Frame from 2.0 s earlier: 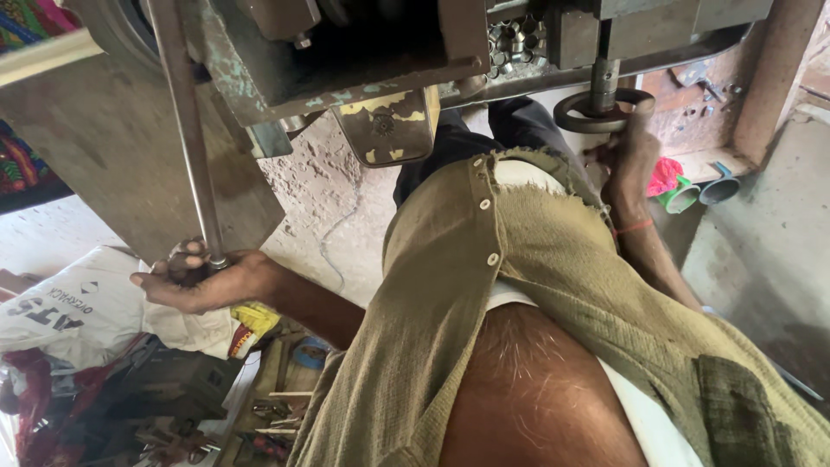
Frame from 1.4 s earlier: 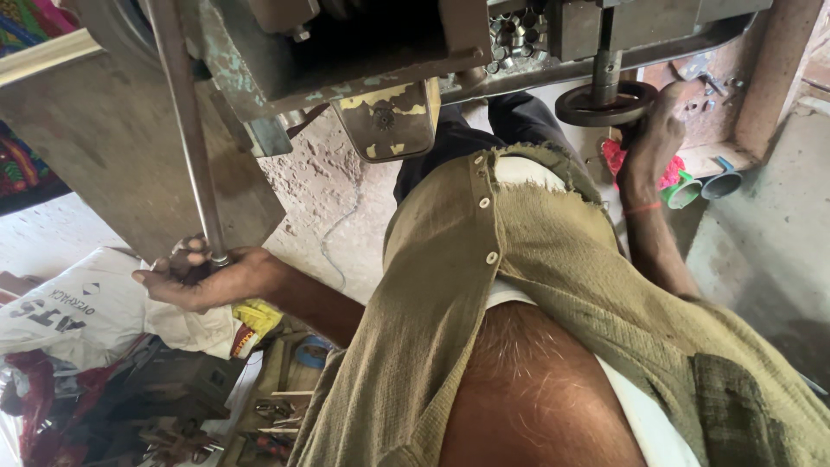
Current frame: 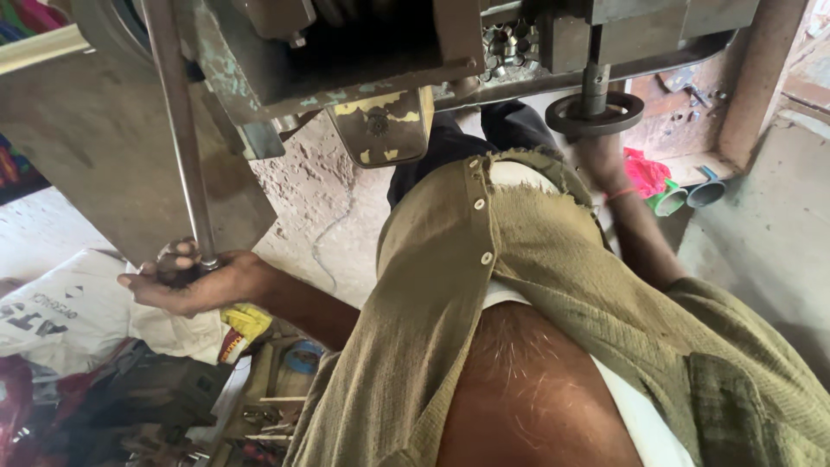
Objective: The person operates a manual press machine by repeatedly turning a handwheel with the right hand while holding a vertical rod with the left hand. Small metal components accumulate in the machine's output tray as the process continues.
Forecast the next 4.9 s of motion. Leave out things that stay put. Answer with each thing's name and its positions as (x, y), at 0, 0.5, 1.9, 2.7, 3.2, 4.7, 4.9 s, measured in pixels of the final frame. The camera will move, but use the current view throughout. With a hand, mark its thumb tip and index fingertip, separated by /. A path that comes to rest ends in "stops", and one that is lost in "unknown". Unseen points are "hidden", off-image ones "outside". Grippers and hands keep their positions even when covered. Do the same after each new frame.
left hand: (144, 286)/(136, 264) (136, 292)/(148, 265) (129, 291)/(148, 270) stops
right hand: (586, 123)/(580, 114) (671, 101)/(616, 110) (558, 138)/(557, 132) (672, 100)/(617, 106) (566, 126)/(572, 119) (650, 104)/(604, 120) (675, 100)/(618, 108)

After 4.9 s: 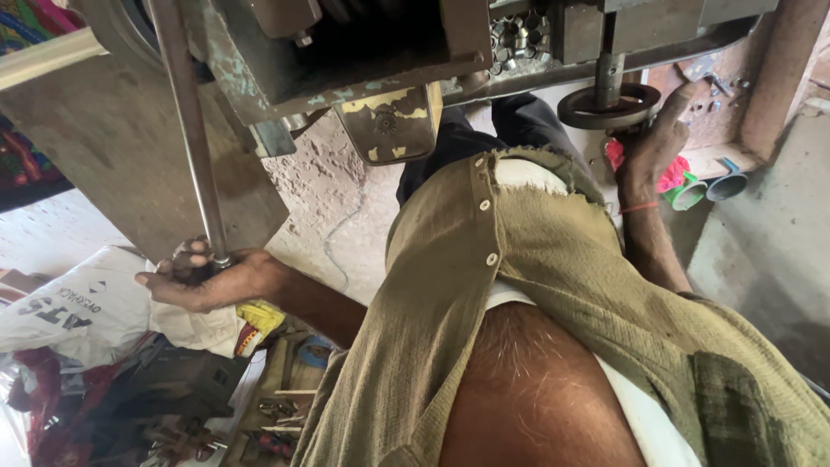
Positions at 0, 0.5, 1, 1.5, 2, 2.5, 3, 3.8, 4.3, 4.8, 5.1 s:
long steel lever rod: (193, 131) (197, 133) (192, 136) (199, 134) (198, 136) (196, 138) (195, 140) (192, 136) (200, 134) (198, 147) (211, 158)
left hand: (145, 288)/(166, 266) (145, 286)/(166, 269) (164, 294)/(147, 270) (164, 272)/(151, 263) (147, 288)/(167, 267) (149, 291)/(162, 269) (142, 287)/(166, 272) (143, 290)/(164, 269) (147, 290)/(169, 266) (162, 295)/(136, 269) (182, 293)/(145, 277)
right hand: (689, 91)/(629, 102) (593, 118)/(581, 127) (573, 145)/(570, 145) (585, 129)/(586, 117) (643, 110)/(609, 120) (694, 96)/(630, 107) (619, 125)/(607, 131) (606, 116)/(592, 109) (676, 96)/(628, 95) (705, 81)/(640, 102) (603, 110)/(596, 110)

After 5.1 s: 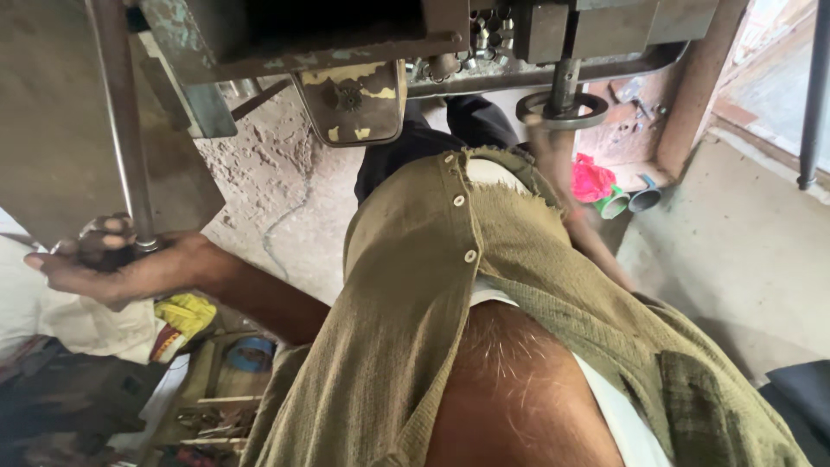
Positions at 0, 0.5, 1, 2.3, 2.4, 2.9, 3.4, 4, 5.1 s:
long steel lever rod: (126, 123) (135, 125) (129, 119) (117, 123) (114, 122) (136, 117) (111, 112) (116, 115) (133, 128)
left hand: (81, 282)/(28, 261) (93, 261)/(68, 248) (79, 280)/(37, 243) (82, 277)/(28, 251) (90, 271)/(33, 255) (110, 259)/(52, 270) (128, 222)/(41, 273) (119, 227)/(49, 268) (87, 287)/(54, 267)
right hand: (551, 114)/(544, 114) (537, 142)/(525, 133) (559, 132)/(551, 124) (519, 114)/(520, 104) (539, 112)/(532, 105) (543, 119)/(532, 106) (548, 120)/(550, 108) (629, 102)/(577, 115) (545, 122)/(534, 113)

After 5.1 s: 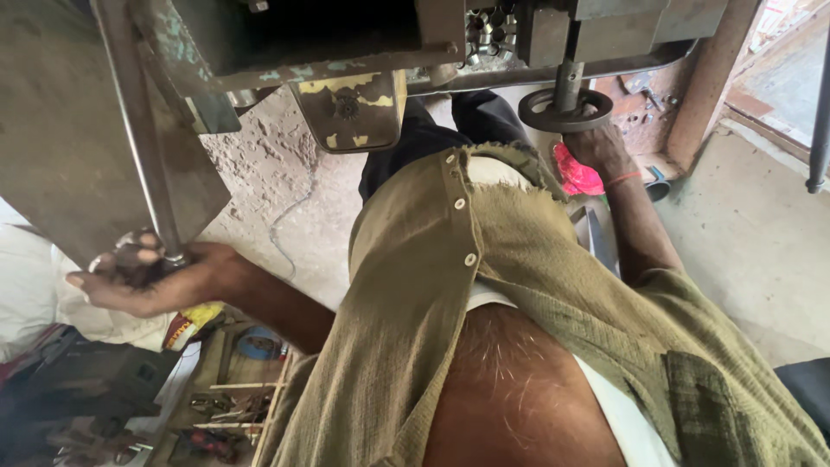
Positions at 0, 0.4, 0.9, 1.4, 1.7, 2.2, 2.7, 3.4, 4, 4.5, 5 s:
long steel lever rod: (141, 130) (128, 124) (130, 126) (132, 128) (129, 129) (129, 126) (130, 131) (135, 128) (142, 122) (138, 114) (164, 115)
left hand: (100, 290)/(67, 270) (132, 250)/(63, 276) (109, 270)/(48, 270) (119, 246)/(60, 269) (112, 262)/(63, 261) (105, 283)/(58, 264) (95, 279)/(97, 258) (86, 288)/(101, 245) (97, 285)/(62, 247) (128, 258)/(70, 280) (167, 241)/(106, 267)
right hand: (554, 118)/(542, 108) (572, 119)/(567, 106) (633, 108)/(586, 106) (571, 113)/(558, 111) (570, 109)/(565, 107) (546, 113)/(539, 103) (548, 125)/(550, 111) (649, 101)/(592, 109) (583, 124)/(574, 122) (548, 122)/(539, 108) (559, 125)/(553, 120)

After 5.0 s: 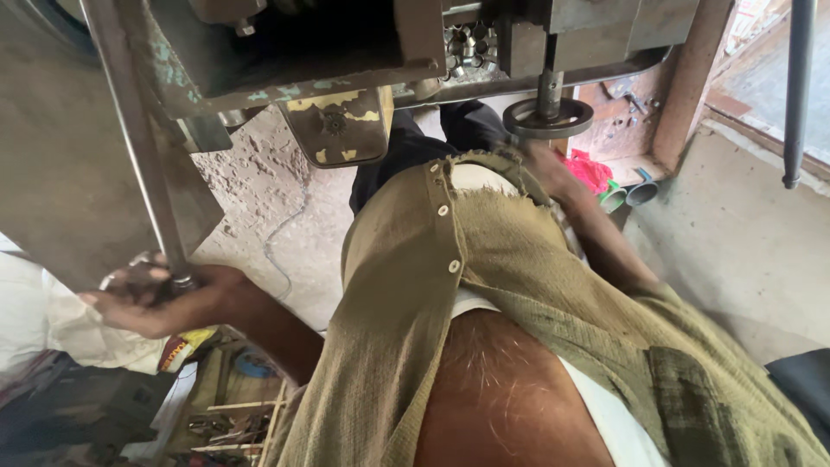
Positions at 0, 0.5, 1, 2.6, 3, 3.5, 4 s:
dark metal handwheel: (549, 117) (546, 116) (545, 116) (507, 128) stops
left hand: (146, 266)/(85, 295) (106, 303)/(112, 275) (114, 289)/(95, 270) (165, 209)/(178, 188) (171, 211)/(189, 195) (170, 211)/(187, 200) (171, 213)/(184, 199)
right hand: (536, 131)/(530, 126) (513, 131)/(506, 119) (534, 126)/(530, 115) outside outside outside outside

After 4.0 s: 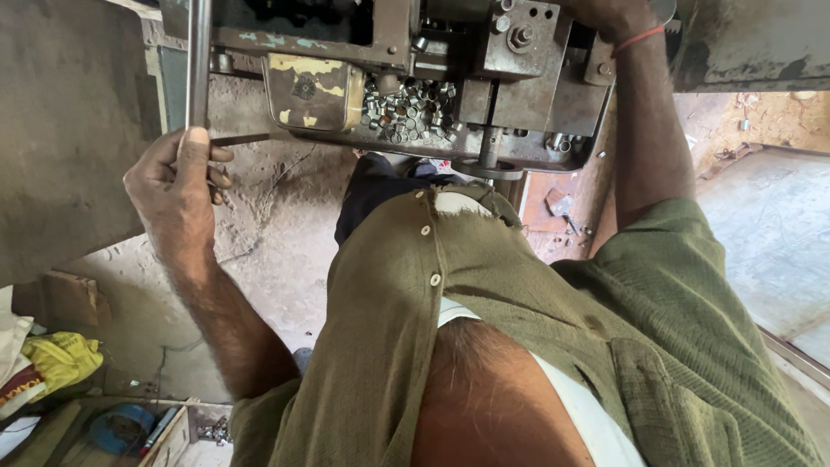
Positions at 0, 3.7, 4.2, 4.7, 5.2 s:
long steel lever rod: (198, 67) (187, 49) (186, 43) (201, 79) (206, 85)
left hand: (198, 132)/(208, 132) (190, 139)/(186, 139) (189, 135)/(183, 137) (198, 135)/(191, 135) (206, 145)/(201, 141)
right hand: (574, 16)/(587, 14) (567, 56)/(561, 60) (568, 72)/(566, 64) (589, 55)/(582, 63) (457, 131)/(452, 117)

